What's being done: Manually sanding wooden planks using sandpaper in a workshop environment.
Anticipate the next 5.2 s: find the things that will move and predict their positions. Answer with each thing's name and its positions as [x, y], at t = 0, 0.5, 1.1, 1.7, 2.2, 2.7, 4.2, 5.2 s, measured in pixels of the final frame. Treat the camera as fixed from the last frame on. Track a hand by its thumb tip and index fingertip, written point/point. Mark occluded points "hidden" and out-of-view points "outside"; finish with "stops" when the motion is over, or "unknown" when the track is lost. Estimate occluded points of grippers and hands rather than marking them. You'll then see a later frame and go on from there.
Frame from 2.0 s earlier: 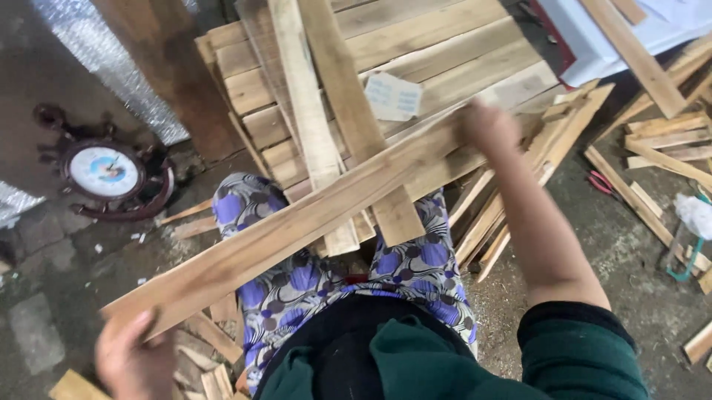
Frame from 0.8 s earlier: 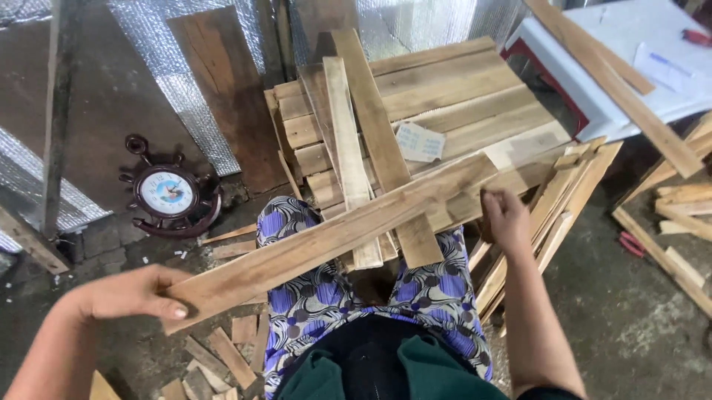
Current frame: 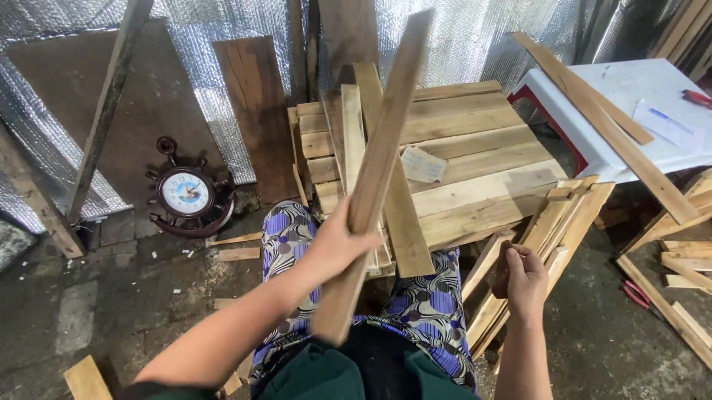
long brown wooden plank: [376, 172] [391, 161] [387, 169] [365, 164] [375, 156] stops
pale plank with dark stains: [556, 264] [556, 264] [556, 264] [556, 264] [556, 264] [565, 285] [656, 123] [422, 206]
folded grey-brown sandpaper: [503, 270] [500, 296] [403, 180] [378, 172] [579, 232] [564, 254] hidden [439, 194]
pale cream wooden plank: [353, 150] [353, 150] [357, 174] [346, 173] [353, 168] stops
left hand: [391, 246]/[365, 197] [421, 203]/[374, 180] [383, 213]/[355, 178] [367, 214]/[346, 185] [278, 238]/[265, 216] [259, 282]/[257, 269] [268, 259]/[270, 251] [341, 252]/[345, 255]
right hand: [514, 252]/[512, 248] [507, 277]/[500, 278] [400, 174]/[400, 175] [376, 168]/[377, 168] [598, 220]/[596, 215] [562, 261]/[559, 258] outside [428, 202]/[431, 198]

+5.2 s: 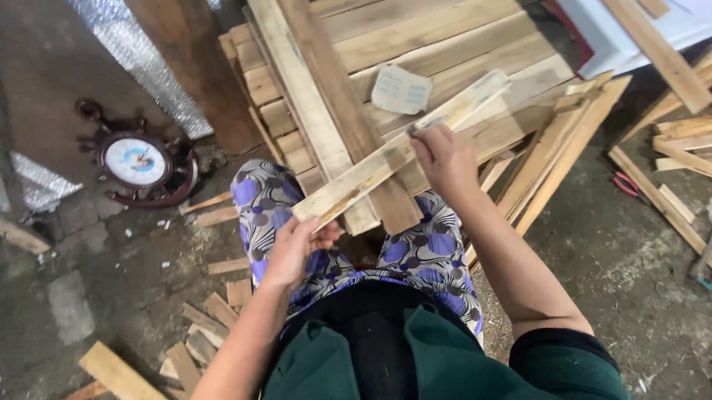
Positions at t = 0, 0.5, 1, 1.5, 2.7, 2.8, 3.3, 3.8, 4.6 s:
pale plank with dark stains: [403, 150] [406, 147] [398, 157] [392, 167] [392, 165] [392, 167] [396, 169] [397, 173] [397, 183]
folded grey-brown sandpaper: [421, 129] [320, 201] [357, 165] [454, 115] [373, 152] [439, 112] [362, 171] [353, 172] [446, 143]
left hand: [318, 216]/[324, 215] [308, 226]/[327, 216] [306, 227]/[320, 227] [308, 237]/[314, 229] [304, 234]/[306, 236] [304, 236]/[309, 232] [302, 241]/[301, 223] [299, 239]/[297, 211] [293, 237]/[261, 196]
right hand: [409, 141]/[412, 136] [329, 227]/[310, 208] [367, 190]/[355, 160] [450, 139]/[453, 116] [393, 171]/[367, 155] [446, 126]/[439, 135] [398, 202]/[351, 176] [369, 180]/[356, 160] [441, 153]/[442, 148]

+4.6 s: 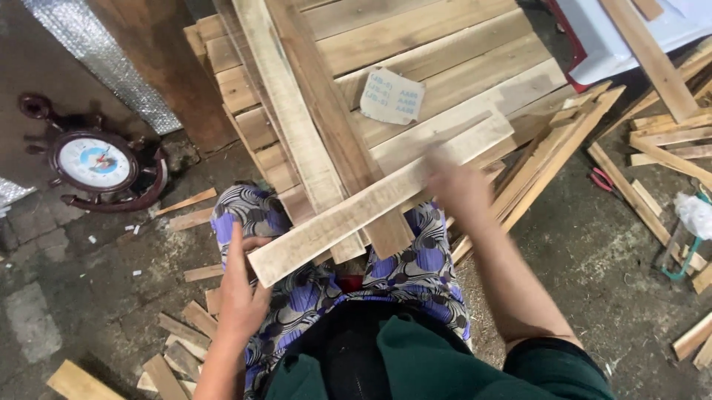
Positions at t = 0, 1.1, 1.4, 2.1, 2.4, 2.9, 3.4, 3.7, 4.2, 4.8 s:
pale plank with dark stains: [384, 196] [381, 190] [375, 197] [385, 196] [387, 202] [379, 195] [381, 195] [370, 189] stops
folded grey-brown sandpaper: [436, 158] [259, 243] [390, 171] [293, 230] [499, 131] [268, 235] [448, 135] [447, 134] [406, 157] [401, 167]
left hand: [273, 266]/[235, 222] [267, 286]/[252, 253] [279, 284]/[264, 247] [280, 269]/[276, 247] [285, 273]/[286, 246] [267, 269]/[262, 247] [283, 272]/[279, 251] [273, 260]/[271, 245] [276, 274]/[244, 226] [279, 270]/[251, 234]
right hand: [431, 170]/[432, 162] [261, 273]/[252, 250] [394, 176]/[386, 164] [307, 250]/[274, 241] [502, 143]/[492, 127] [267, 267]/[257, 240] [443, 150]/[443, 139] [450, 141]/[441, 136] [399, 172]/[405, 158] [405, 170]/[402, 172]

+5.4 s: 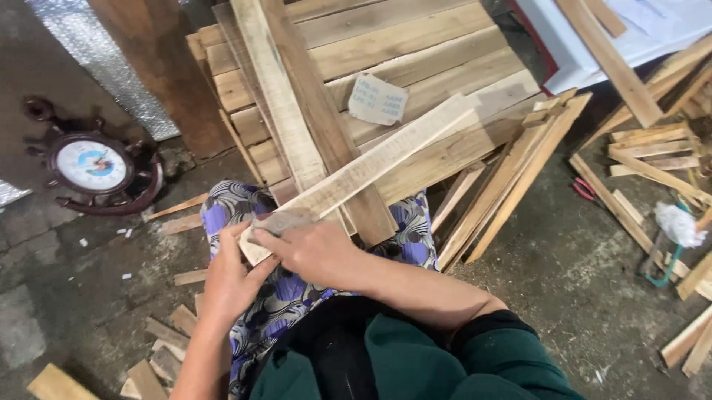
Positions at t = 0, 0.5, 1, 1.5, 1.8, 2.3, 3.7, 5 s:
pale plank with dark stains: [358, 176] [362, 177] [368, 173] [357, 169] [351, 169] [347, 171] [281, 154] [254, 148]
folded grey-brown sandpaper: [278, 223] [428, 127] [401, 147] [301, 210] [426, 100] [342, 165] [441, 118] [441, 118]
left hand: [277, 258]/[248, 223] [274, 258]/[243, 216] [280, 255]/[266, 238] [275, 261]/[262, 240] [270, 256]/[263, 241] [258, 246]/[257, 228] [355, 270]/[356, 267] [309, 249]/[319, 277]
right hand: [280, 254]/[254, 227] [420, 135]/[422, 128] [402, 144]/[400, 146] [319, 210]/[279, 214] [424, 118]/[424, 110] [356, 176]/[344, 173] [446, 133]/[440, 112] [446, 133]/[443, 118]

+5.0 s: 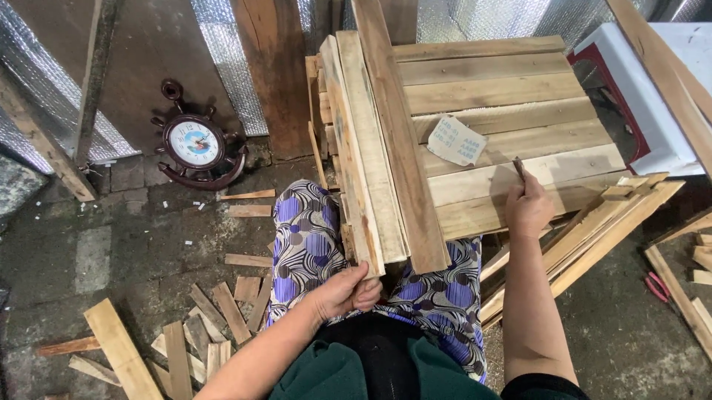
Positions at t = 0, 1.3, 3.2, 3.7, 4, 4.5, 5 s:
pale plank with dark stains: [350, 156] [363, 145] stops
tan plank with orange streak: [495, 262] [508, 263] outside [479, 224] [452, 216] [445, 202] [439, 204]
folded grey-brown sandpaper: [520, 171] [534, 234] outside [347, 284] [384, 257] [376, 203] [360, 204]
left hand: [366, 260]/[367, 289] [285, 292]/[315, 302] [307, 333]/[339, 315] [334, 216]/[390, 221] [358, 242]/[354, 215] [313, 199]/[337, 200] [304, 205]/[337, 200]
right hand: [521, 187]/[521, 172] [545, 241]/[542, 232] outside [407, 277]/[384, 269] [421, 259]/[403, 251] [377, 228]/[371, 211] [368, 219]/[357, 204]

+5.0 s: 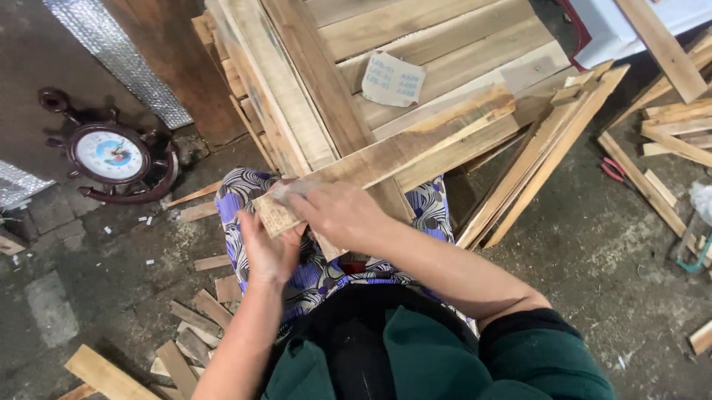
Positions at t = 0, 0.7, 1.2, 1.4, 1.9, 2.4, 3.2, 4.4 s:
folded grey-brown sandpaper: [291, 192] [334, 178] [459, 109] [307, 171] [401, 144] [400, 146] [489, 89] [451, 127]
left hand: [237, 205]/[274, 188] [242, 228]/[282, 211] [255, 231]/[292, 197] [252, 225]/[291, 190] [237, 225]/[286, 209] [238, 229]/[287, 210] [212, 235]/[265, 203] [284, 236]/[278, 205]
right hand: [305, 207]/[288, 193] [348, 196]/[339, 179] [454, 124]/[448, 130] [307, 198]/[298, 181] [393, 154]/[390, 147] [401, 159]/[395, 141] [494, 112]/[484, 95] [470, 139]/[461, 124]

